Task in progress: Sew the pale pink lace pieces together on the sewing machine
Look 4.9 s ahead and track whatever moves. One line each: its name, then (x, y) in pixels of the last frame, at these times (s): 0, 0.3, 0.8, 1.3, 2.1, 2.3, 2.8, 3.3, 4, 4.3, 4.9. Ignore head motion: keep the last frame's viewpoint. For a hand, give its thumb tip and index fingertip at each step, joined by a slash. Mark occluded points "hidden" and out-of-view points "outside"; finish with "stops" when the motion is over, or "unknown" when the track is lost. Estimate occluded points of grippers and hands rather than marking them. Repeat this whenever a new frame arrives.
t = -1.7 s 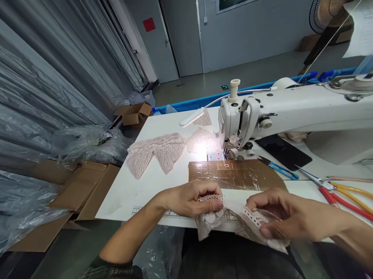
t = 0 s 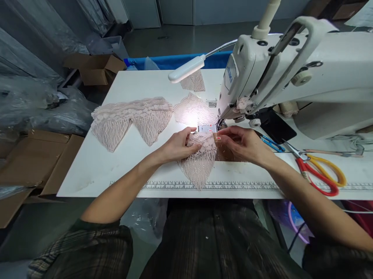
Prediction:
left hand: (204, 147)/(198, 131) (202, 146)/(196, 129) (200, 146)/(193, 127) (203, 149)/(194, 130) (199, 152)/(196, 130) (200, 150)/(195, 130) (200, 150)/(195, 130) (201, 151)/(194, 129) (211, 144)/(211, 141) (209, 147)/(210, 140) (212, 140)/(215, 132)
right hand: (216, 139)/(214, 137) (219, 151)/(212, 142) (219, 146)/(208, 138) (221, 149)/(211, 143) (217, 147)/(211, 136) (217, 145)/(211, 134) (220, 143)/(213, 132) (223, 156)/(211, 152) (223, 156)/(211, 150) (223, 156)/(211, 150) (225, 149)/(215, 144)

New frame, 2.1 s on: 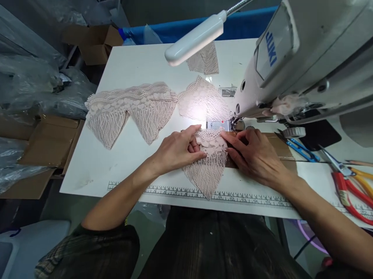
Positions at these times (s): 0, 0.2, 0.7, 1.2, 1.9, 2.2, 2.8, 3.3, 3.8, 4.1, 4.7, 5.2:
pale pink lace piece: (208, 161) (208, 161) (208, 159) (208, 159) (208, 162) (207, 162) (213, 155) (215, 155) (215, 155) (215, 155) (218, 150) (219, 143)
left hand: (206, 156)/(204, 127) (207, 154)/(203, 127) (207, 154)/(203, 127) (208, 155)/(201, 125) (220, 147)/(221, 142) (218, 150)/(220, 140) (223, 141)/(227, 130) (223, 140)/(228, 130) (224, 140)/(229, 130) (227, 144)/(228, 140) (225, 148)/(229, 135) (227, 142)/(229, 125)
right hand: (229, 151)/(221, 135) (228, 148)/(222, 133) (233, 147)/(225, 131) (235, 162)/(220, 155) (234, 161)/(220, 152) (234, 162)/(220, 153) (238, 154)/(226, 146) (238, 153)/(226, 145) (238, 154)/(227, 144) (238, 153)/(228, 144) (238, 149)/(228, 140) (237, 149)/(228, 138)

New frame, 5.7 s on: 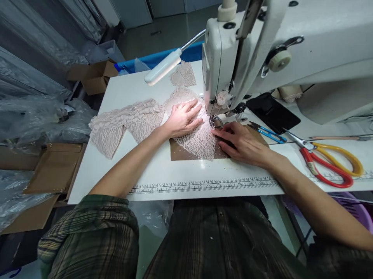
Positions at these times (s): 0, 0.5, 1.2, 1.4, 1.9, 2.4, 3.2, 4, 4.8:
pale pink lace piece: (198, 136) (197, 133) (198, 134) (199, 131) (200, 130) (199, 132) (197, 128) stops
left hand: (200, 121)/(202, 110) (205, 156)/(202, 153) (204, 147)/(210, 146) (204, 147)/(209, 145) (207, 152)/(211, 151) (208, 156)/(208, 157) (205, 159)/(209, 160) (206, 153)/(211, 149) (209, 144)/(208, 146)
right hand: (220, 142)/(211, 133) (231, 146)/(219, 141) (218, 149)/(216, 147) (224, 135)/(220, 133) (221, 138)/(210, 132) (222, 138)/(211, 135) (221, 143)/(211, 140) (219, 139)/(211, 133) (223, 140)/(211, 134)

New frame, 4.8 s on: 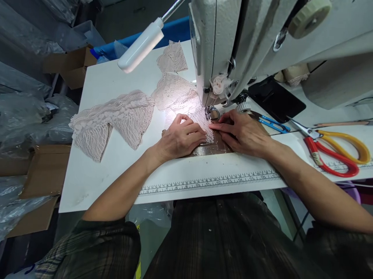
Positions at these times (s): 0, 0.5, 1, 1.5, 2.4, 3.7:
pale pink lace piece: (194, 120) (196, 120) (192, 118) (190, 117) (186, 113) (187, 108)
left hand: (206, 139)/(204, 141) (206, 138)/(204, 139) (207, 140)/(206, 141) (206, 144)/(207, 137) (205, 140)/(207, 128) (206, 139)/(206, 122)
right hand: (221, 134)/(208, 127) (220, 133)/(209, 129) (220, 134)/(208, 131) (217, 133)/(207, 126) (217, 134)/(209, 127) (221, 115)/(218, 119)

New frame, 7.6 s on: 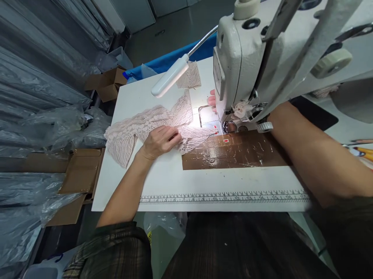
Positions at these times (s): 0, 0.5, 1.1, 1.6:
pale pink lace piece: (195, 137) (195, 138) (202, 126) (194, 118)
pale pink lace piece: (181, 111) (181, 111) (189, 102) (190, 88)
left hand: (177, 136)/(178, 142) (178, 136)/(178, 142) (193, 96)/(192, 99) (171, 115)/(171, 103)

